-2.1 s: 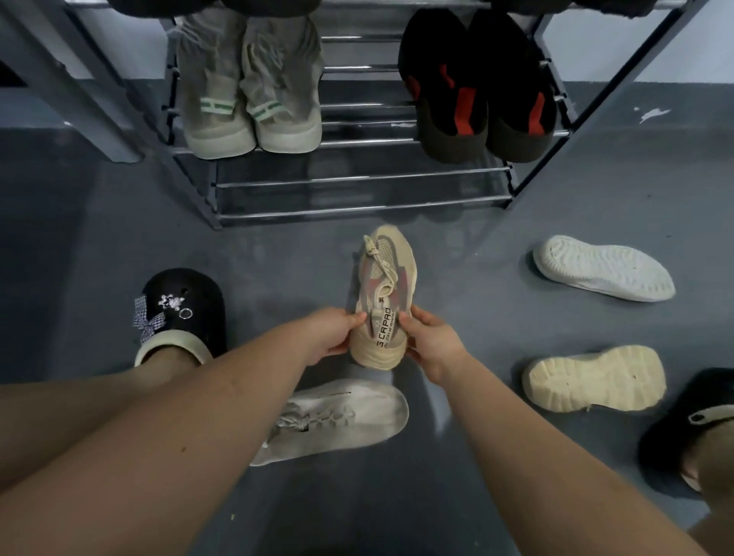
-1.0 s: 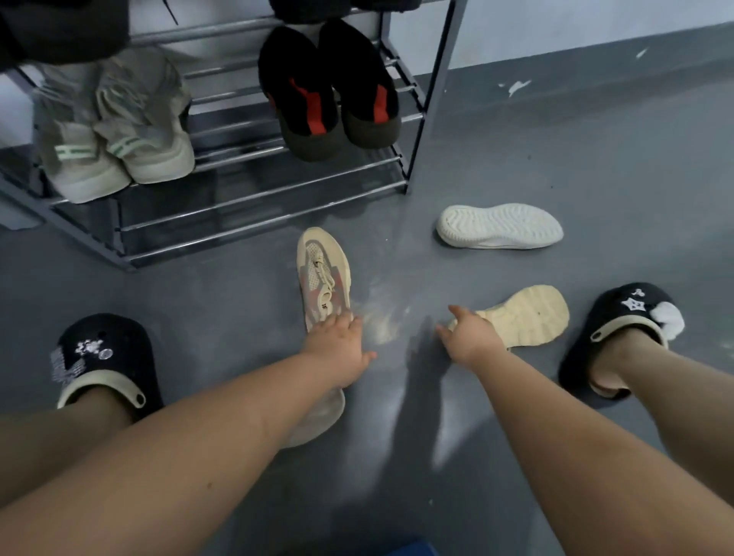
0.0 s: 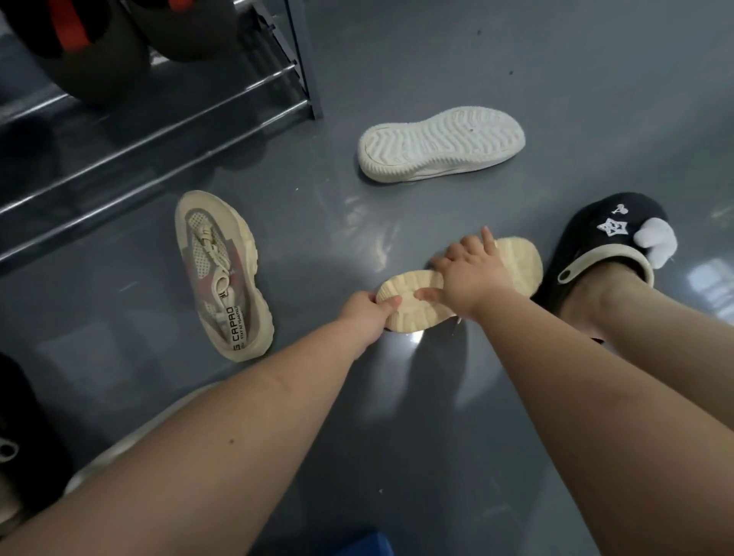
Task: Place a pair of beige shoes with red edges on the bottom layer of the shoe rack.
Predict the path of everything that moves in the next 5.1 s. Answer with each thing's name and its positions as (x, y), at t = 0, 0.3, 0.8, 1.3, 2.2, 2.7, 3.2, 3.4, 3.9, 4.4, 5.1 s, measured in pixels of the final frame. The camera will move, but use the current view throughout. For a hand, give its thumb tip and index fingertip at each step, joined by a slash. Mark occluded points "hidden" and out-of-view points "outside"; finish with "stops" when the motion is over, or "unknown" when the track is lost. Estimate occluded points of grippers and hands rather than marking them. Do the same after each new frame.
beige sneaker with red edges: (222, 276) (222, 276) (222, 276) (222, 276) (222, 276) (222, 276) (222, 276) (222, 276) (212, 277) (210, 275) (172, 299)
beige sneaker with red edges: (459, 285) (429, 312) (271, 326) (83, 319) (172, 282) (96, 301) (117, 322) (125, 310) (134, 313) (140, 308) (92, 337)
left hand: (399, 296)/(392, 302) (365, 294)/(351, 288) (157, 330)/(173, 320) outside (49, 301)/(139, 303) (82, 356)/(84, 349) (113, 363)/(123, 338) (126, 356)/(136, 331) (145, 358)/(151, 357) (181, 363)/(173, 353) (128, 401)/(142, 375)
right hand: (412, 286)/(431, 259) (384, 298)/(422, 275) (187, 329)/(249, 290) outside/(125, 258) (137, 274)/(167, 268) (98, 322)/(142, 284) (145, 340)/(157, 319) (150, 333)/(161, 324) (219, 307)/(240, 289) (195, 335)/(246, 328) (199, 363)/(204, 338)

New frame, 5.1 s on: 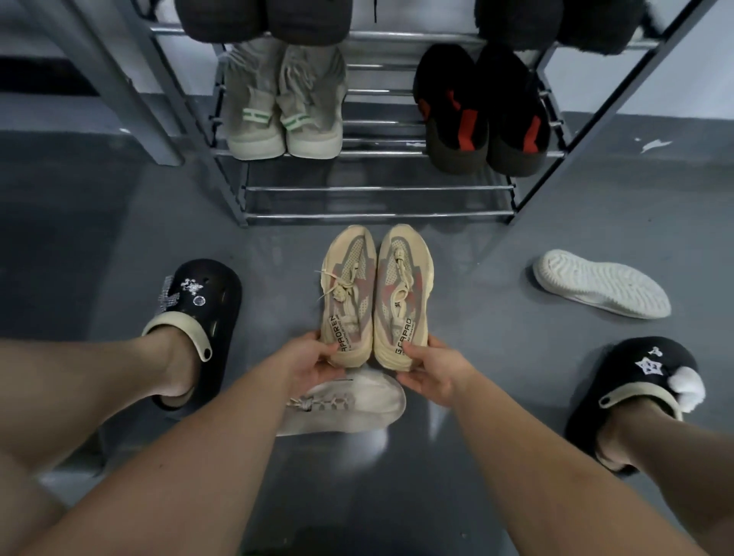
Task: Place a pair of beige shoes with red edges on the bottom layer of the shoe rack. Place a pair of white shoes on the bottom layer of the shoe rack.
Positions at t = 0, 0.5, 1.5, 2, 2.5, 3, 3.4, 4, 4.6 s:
beige sneaker with red edges: (403, 297) (346, 238) (310, 187) (312, 191) (319, 197) (321, 186) stops
beige sneaker with red edges: (347, 296) (313, 252) (278, 204) (278, 202) (277, 203) (275, 191) stops
white sneaker: (338, 405) (338, 405) (338, 405) (338, 405) (338, 405) (338, 405) (327, 403) (363, 350) (368, 309)
left hand: (341, 349)/(343, 336) (305, 308)/(311, 291) (269, 220)/(270, 213) (265, 204)/(264, 201) (266, 207)/(261, 208) (314, 281)/(306, 280) (351, 380)/(339, 366) (366, 316)/(359, 323) (364, 293)/(343, 261)
right hand: (399, 349)/(399, 333) (374, 297)/(374, 285) (326, 211)/(334, 219) (321, 202)/(332, 211) (323, 202)/(341, 213) (353, 262)/(373, 253) (373, 382)/(388, 379) (409, 298)/(422, 296) (393, 304)/(410, 285)

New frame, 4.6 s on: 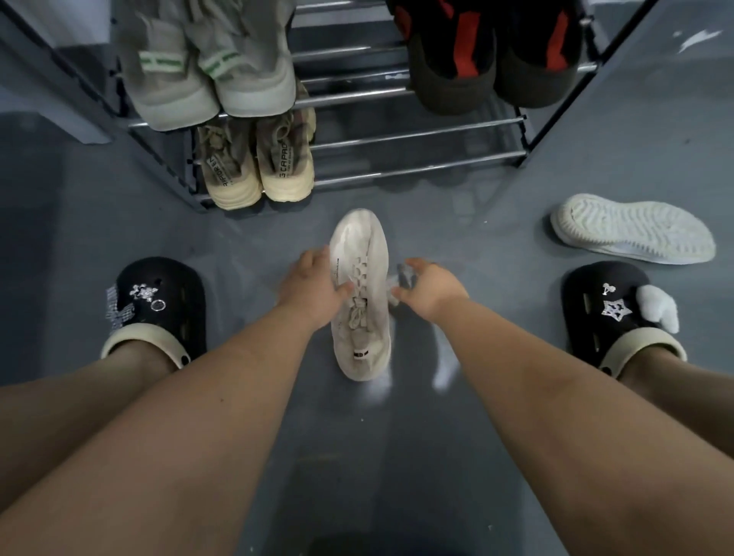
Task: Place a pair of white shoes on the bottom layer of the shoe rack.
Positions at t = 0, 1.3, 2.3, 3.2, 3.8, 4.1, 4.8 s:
white sneaker: (633, 229) (600, 237) (519, 278) (411, 285) (415, 285) (422, 287) (420, 295)
left hand: (352, 279)/(323, 241) (558, 243)/(554, 205) (527, 242)/(517, 210) (394, 348)/(399, 286) (393, 317)/(400, 313) (376, 309)/(359, 293) (354, 336)/(348, 325)
right hand: (389, 287)/(407, 259) (606, 238)/(621, 206) (551, 251)/(577, 236) (427, 271)/(403, 297) (421, 318)/(416, 309) (434, 334)/(438, 302) (430, 345)/(438, 321)

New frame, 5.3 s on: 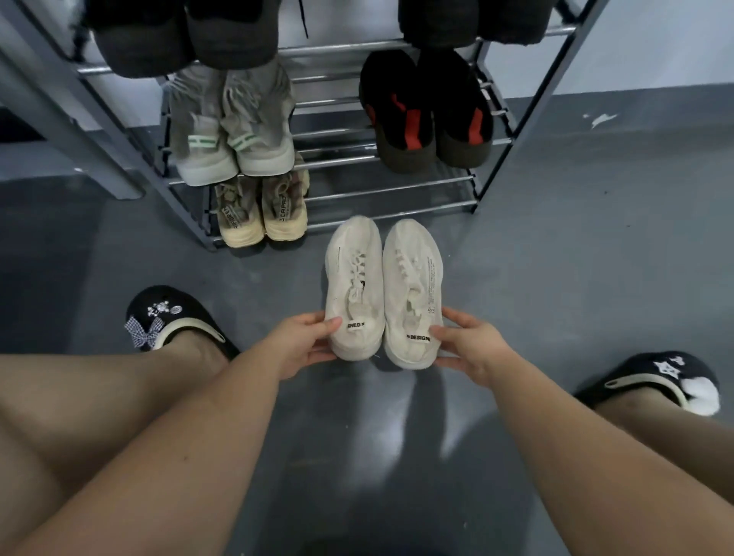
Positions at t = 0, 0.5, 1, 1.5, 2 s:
white sneaker: (354, 288) (385, 218) (393, 206) (398, 205) (400, 201)
white sneaker: (412, 293) (439, 219) (437, 202) (440, 201) (442, 195)
left hand: (342, 322)/(343, 318) (374, 236)/(370, 235) (381, 205)/(376, 201) (398, 224)/(385, 215) (395, 236)/(372, 204)
right hand: (429, 332)/(434, 312) (460, 239)/(458, 231) (451, 197)/(451, 196) (434, 217)/(458, 203) (433, 232)/(462, 204)

